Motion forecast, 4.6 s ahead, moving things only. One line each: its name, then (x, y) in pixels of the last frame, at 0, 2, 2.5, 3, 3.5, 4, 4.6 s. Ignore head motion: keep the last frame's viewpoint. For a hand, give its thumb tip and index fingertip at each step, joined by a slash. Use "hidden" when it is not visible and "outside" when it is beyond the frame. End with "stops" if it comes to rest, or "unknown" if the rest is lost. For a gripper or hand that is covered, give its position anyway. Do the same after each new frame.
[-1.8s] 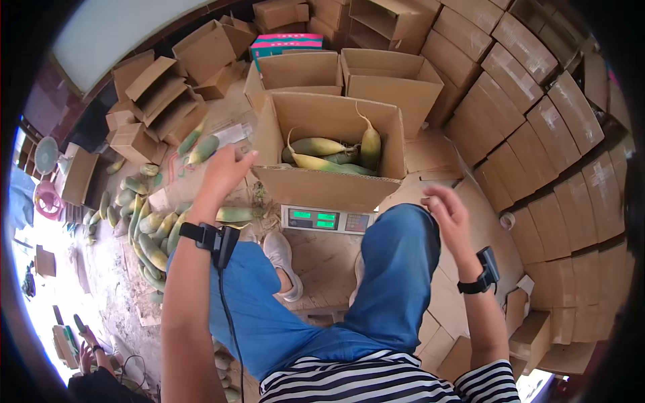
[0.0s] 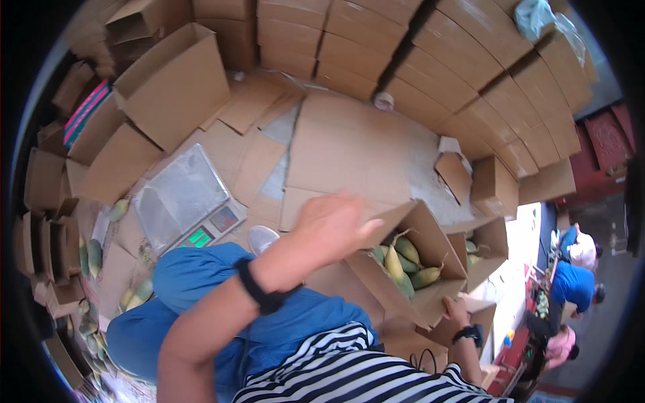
open cardboard box: (109, 156) (109, 156) (109, 156) (109, 156) (109, 156) (109, 156) (76, 208)

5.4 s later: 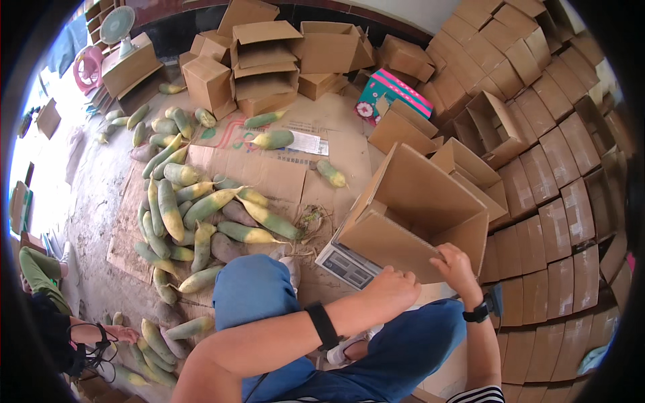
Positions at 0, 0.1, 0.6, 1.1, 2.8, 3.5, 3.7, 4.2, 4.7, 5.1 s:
green and yellow radish: (203, 245) (203, 245) (203, 245) (203, 245) (203, 245) (205, 240) (212, 254) (215, 236) (438, 227) (404, 239)
left hand: (404, 297)/(406, 290) (400, 298)/(402, 292) (384, 291)/(386, 282) (306, 301)/(295, 269) (275, 274)/(273, 266) (212, 261)/(195, 251) (219, 270)/(203, 257) (247, 266)/(235, 227) (360, 327)/(353, 271) (323, 308)/(317, 274)
right hand: (434, 260)/(438, 251) (431, 265)/(434, 256) (472, 285)/(472, 283) (474, 302)/(457, 309) (468, 305)/(466, 304) (468, 310)/(467, 310) (468, 309)/(466, 309) (460, 304)/(460, 298) (434, 272)/(458, 220) (408, 253)/(410, 235)

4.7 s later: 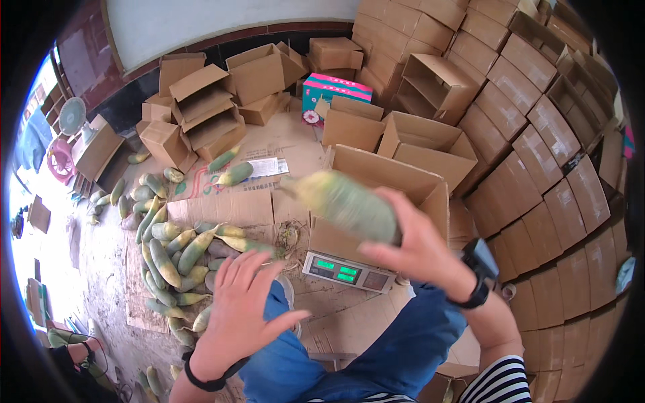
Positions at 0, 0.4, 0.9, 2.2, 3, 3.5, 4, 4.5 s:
green and yellow radish: (345, 205) (370, 223) hidden (346, 244) stops
pale green radish: (204, 318) (204, 318) (204, 318) (214, 328) (212, 251) (366, 198) (357, 231) (347, 228)
left hand: (299, 316)/(280, 268) (282, 308)/(266, 279) (302, 308)/(286, 281) (227, 324)/(224, 319) (191, 282)/(172, 253) (300, 254)/(290, 231) (305, 291)/(300, 264) (283, 285)/(285, 283)
right hand: (365, 249)/(373, 191) (379, 236)/(378, 218) (376, 254)/(370, 231) (380, 255)/(377, 244) (351, 262)/(364, 209) (374, 227)/(381, 195) (378, 230)/(374, 219) (347, 250)/(342, 222)

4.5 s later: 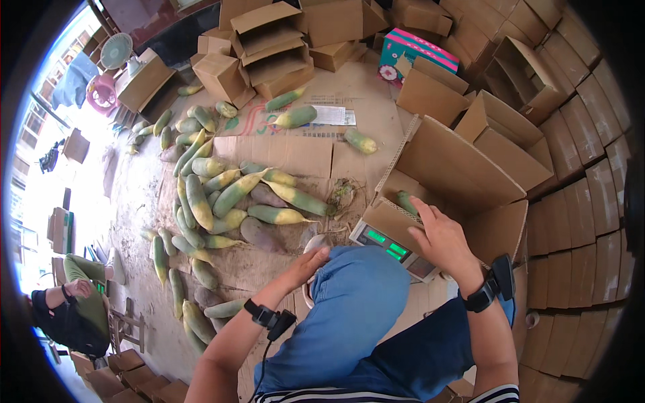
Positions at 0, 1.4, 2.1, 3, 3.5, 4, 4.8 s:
yellow-green radish with thin root: hidden (290, 208) (435, 194) (428, 226) stops
dusty purple radish: (262, 235) (262, 235) (262, 235) (262, 235) (262, 235) (251, 231) (315, 220)
left hand: (328, 254)/(330, 249) (246, 212)/(262, 228) (330, 203)/(338, 189) (290, 273)/(287, 274) (279, 243)/(262, 250) (263, 232)/(242, 243) (274, 220)/(279, 209)
right hand: (412, 233)/(415, 200) (401, 234)/(412, 202) (443, 223)/(456, 199) (421, 226)/(428, 206) (426, 234)/(434, 215) (417, 232)/(425, 214) (407, 229)/(418, 214)

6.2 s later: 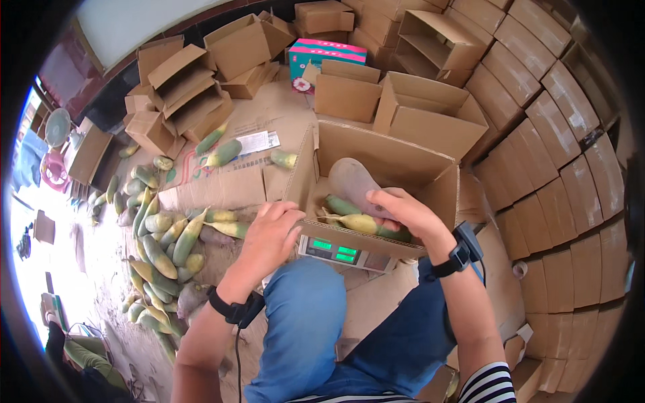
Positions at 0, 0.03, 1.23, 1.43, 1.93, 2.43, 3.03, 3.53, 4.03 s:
dusty purple radish: (356, 186) (357, 188) hidden hidden hidden hidden hidden (365, 217) (365, 217)
small pale green radish: hidden hidden (199, 316) (195, 318) (229, 336) stops
muddy purple radish: (192, 298) (192, 298) (192, 298) (192, 298) (192, 304) (224, 280) (236, 248) (359, 178) (390, 202)
left hand: (299, 234)/(300, 216) (299, 235)/(301, 216) (256, 306)/(249, 295) (223, 310)/(208, 295) (205, 306)/(189, 281) (237, 291)/(214, 273) (191, 276)/(187, 237) (295, 219)/(271, 187) (276, 262)/(270, 243)
right hand: (373, 188)/(363, 210) (370, 191)/(366, 210) (335, 237)/(338, 219) (338, 232)/(338, 217) (338, 231)/(342, 217) (337, 232)/(340, 219) (332, 228)/(321, 206) (393, 182)/(386, 173) (387, 206)/(400, 193)

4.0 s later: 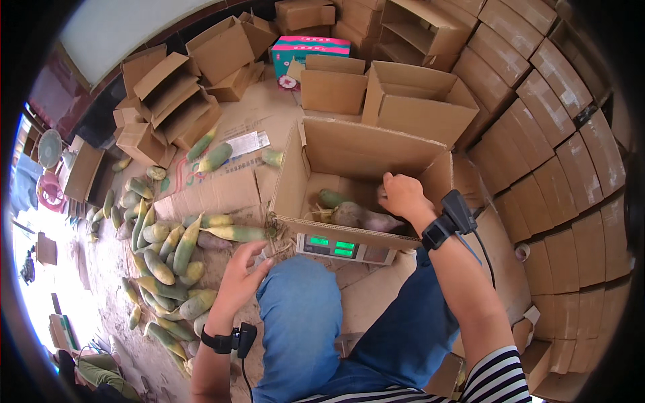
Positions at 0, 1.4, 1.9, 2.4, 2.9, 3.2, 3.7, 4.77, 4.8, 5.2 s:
muddy purple radish: (384, 193) (342, 188) stops
plump pale green radish: (197, 304) (201, 304) (204, 299) (205, 301) (205, 277) (212, 242) (367, 178) (371, 196) stops
dark green radish with yellow tip: hidden hidden (252, 296) (252, 296) (252, 296) (252, 296) (252, 296) (258, 297) (254, 298) (184, 264)
left hand: (271, 263)/(264, 245) (210, 307)/(202, 295) (219, 298)/(217, 294) (223, 304)/(219, 298) (190, 291)/(182, 280) (165, 267)/(163, 236) (238, 227)/(229, 210) (268, 305)/(255, 301) (266, 305)/(253, 300) (207, 285)/(191, 258)
right hand: (381, 197)/(392, 183) (349, 226)/(349, 213) (348, 226)/(348, 215) (346, 228)/(347, 216) (346, 229)/(348, 215) (328, 231)/(331, 168) (381, 200)/(386, 161) (376, 206)/(377, 192) (376, 206)/(376, 192) (359, 182)/(355, 169)

